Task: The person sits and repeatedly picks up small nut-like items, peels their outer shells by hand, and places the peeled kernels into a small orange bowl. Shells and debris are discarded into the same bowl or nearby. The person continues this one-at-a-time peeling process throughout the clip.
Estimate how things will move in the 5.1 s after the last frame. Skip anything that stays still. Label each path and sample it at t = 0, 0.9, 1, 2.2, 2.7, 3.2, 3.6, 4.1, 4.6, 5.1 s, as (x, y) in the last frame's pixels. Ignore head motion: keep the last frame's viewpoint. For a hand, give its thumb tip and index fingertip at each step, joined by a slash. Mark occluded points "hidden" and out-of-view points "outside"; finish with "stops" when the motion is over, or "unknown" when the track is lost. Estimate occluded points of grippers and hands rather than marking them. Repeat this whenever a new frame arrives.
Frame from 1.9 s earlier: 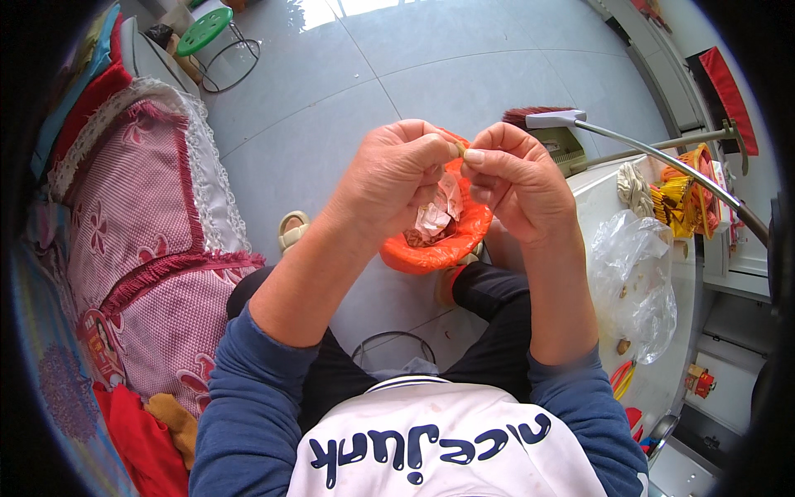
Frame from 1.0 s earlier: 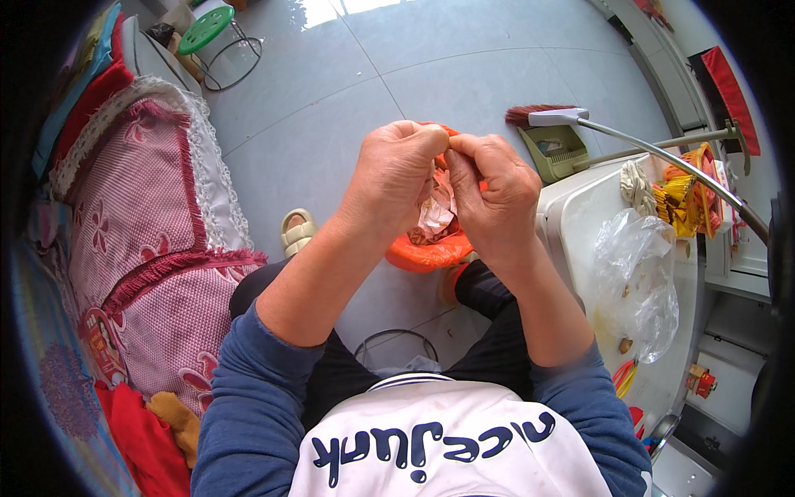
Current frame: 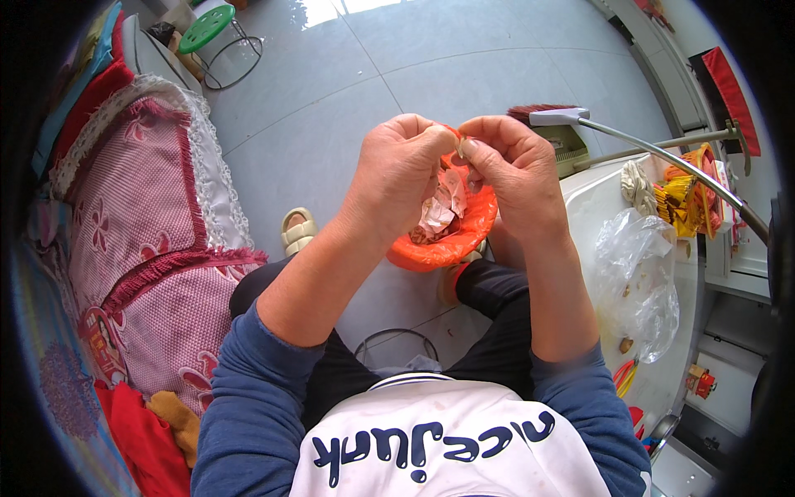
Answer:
left hand: (452, 135)/(446, 141) (464, 139)/(462, 143) (466, 138)/(463, 143) (452, 151)/(451, 151) (445, 149)/(444, 142) (377, 86)/(460, 106) (388, 89)/(475, 120) (380, 83)/(468, 116) (450, 125)/(464, 128) (461, 134)/(466, 136)
right hand: (467, 141)/(459, 136) (473, 133)/(471, 134) (473, 133)/(471, 134) (470, 148)/(467, 139) (535, 245)/(549, 225) outside (483, 166)/(480, 149) (488, 136)/(486, 135) (490, 130)/(480, 137) (481, 134)/(474, 144)

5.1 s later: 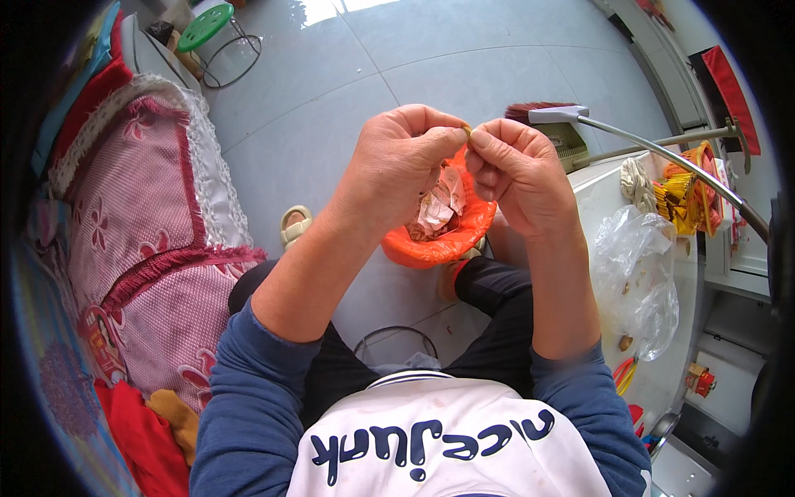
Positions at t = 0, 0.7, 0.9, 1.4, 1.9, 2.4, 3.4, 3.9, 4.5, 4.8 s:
tan sunflower seed: (468, 129) (455, 128) (451, 131) (473, 130) (466, 143) (454, 143) (450, 142) (524, 205) (659, 388) (688, 481)
left hand: (459, 130)/(464, 132) (450, 127)/(446, 135) (446, 131)/(434, 137) (453, 130)/(456, 132) (453, 128)/(459, 134) (452, 134)/(450, 137) (444, 137)/(443, 144) (444, 137)/(444, 140) (457, 127)/(455, 126) (451, 143)/(455, 137)
right hand: (479, 130)/(472, 140) (463, 137)/(456, 137) (461, 147)/(456, 138) (488, 124)/(476, 139) (479, 134)/(466, 150) (465, 138)/(451, 154) (460, 142)/(450, 144) (462, 143)/(458, 139) (561, 134)/(556, 115) (685, 473)/(703, 463)

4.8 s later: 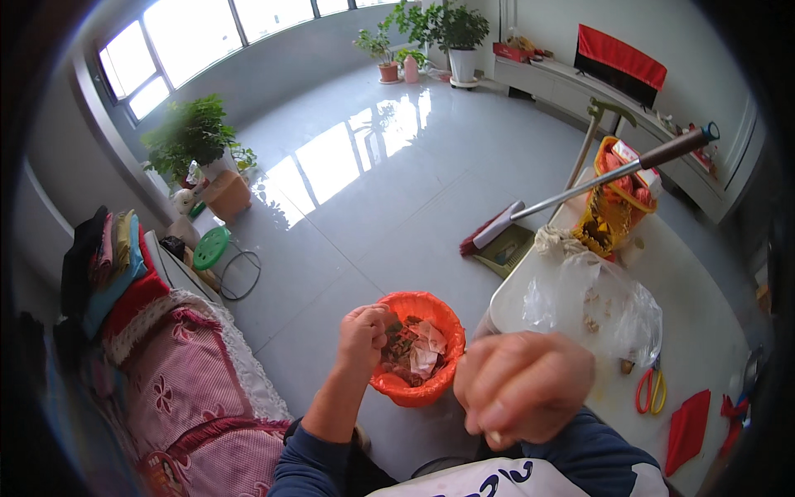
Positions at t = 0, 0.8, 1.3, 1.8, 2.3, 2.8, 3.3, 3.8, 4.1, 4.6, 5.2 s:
left hand: (381, 312)/(384, 307) (372, 304)/(379, 309) (356, 296)/(397, 300) (353, 296)/(386, 302) (373, 309)/(376, 306) (370, 311)/(375, 312) (368, 315)/(360, 321) (366, 314)/(359, 319) (367, 316)/(357, 321) (370, 314)/(360, 320) (370, 309)/(372, 311)
right hand: (483, 431)/(475, 416) (430, 298)/(436, 306) (382, 334)/(374, 323) (375, 325)/(371, 317) (377, 304)/(373, 302) (377, 307)/(374, 306) (375, 310)/(375, 311) (373, 310)/(368, 313) (376, 318)/(371, 315) (380, 308)/(381, 308) (385, 310)/(381, 309)

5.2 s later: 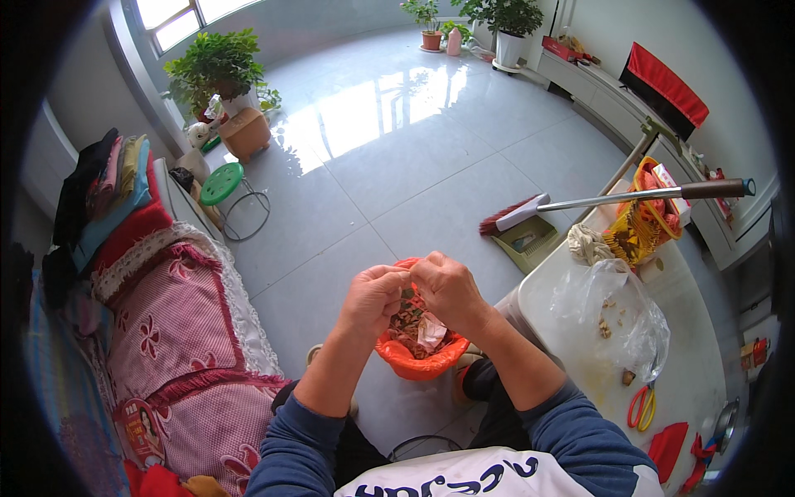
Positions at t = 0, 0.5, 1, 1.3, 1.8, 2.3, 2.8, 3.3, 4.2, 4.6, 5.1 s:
left hand: (404, 272)/(406, 274) (406, 280)/(406, 281) (407, 282)/(406, 280) (404, 274)/(405, 276) (423, 285)/(415, 286) (430, 285)/(423, 290) (381, 253)/(420, 265) (380, 254)/(424, 269) (393, 263)/(413, 270) (403, 272)/(406, 275) (401, 277)/(402, 279)
right hand: (419, 275)/(415, 274) (418, 279)/(412, 279) (418, 282)/(416, 280) (417, 278)/(415, 274) (497, 391)/(508, 388) (568, 486)/(588, 457) (410, 293)/(406, 280) (408, 304)/(401, 291) (414, 271)/(413, 266) (416, 268)/(417, 268) (412, 274)/(408, 270)

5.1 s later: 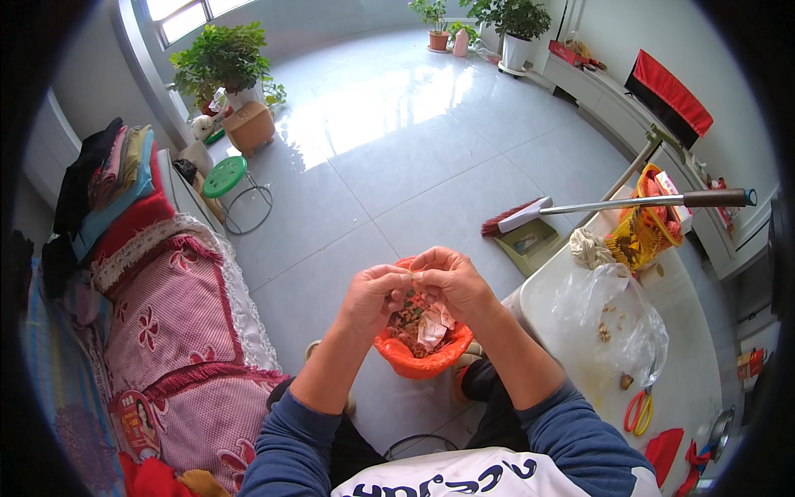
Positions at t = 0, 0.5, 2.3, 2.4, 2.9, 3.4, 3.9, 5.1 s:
left hand: (406, 274)/(407, 277) (401, 277)/(393, 282) (407, 273)/(406, 275) (406, 274)/(402, 277) (399, 275)/(395, 278) (399, 275)/(388, 279) (405, 276)/(401, 282) (400, 276)/(398, 282)

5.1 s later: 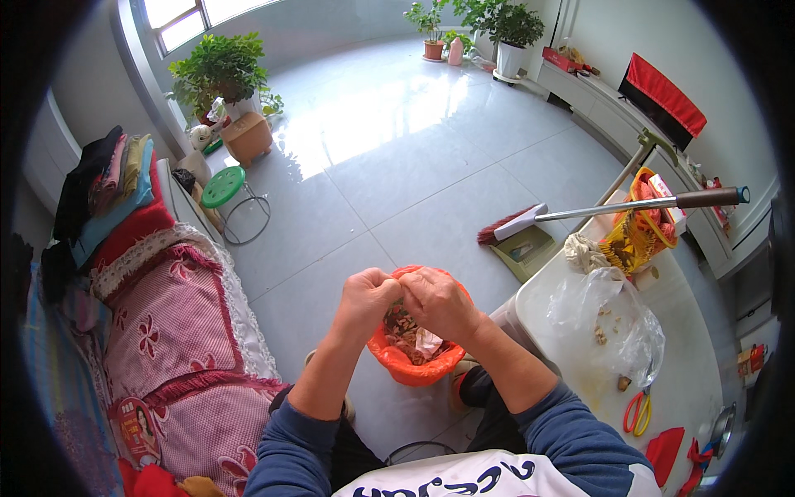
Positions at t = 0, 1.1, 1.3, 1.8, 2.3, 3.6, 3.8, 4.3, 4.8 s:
left hand: (397, 284)/(395, 290) (414, 286)/(415, 287) (411, 283)/(413, 285) (380, 254)/(419, 270) (388, 258)/(416, 267) (410, 275)/(410, 277) (408, 276)/(406, 279) (399, 285)/(393, 286) (398, 282)/(390, 287)
right hand: (409, 293)/(409, 288) (579, 463)/(584, 447) (567, 458)/(578, 447) (413, 304)/(408, 295) (411, 286)/(410, 280) (416, 274)/(415, 272) (416, 276)/(413, 273) stops

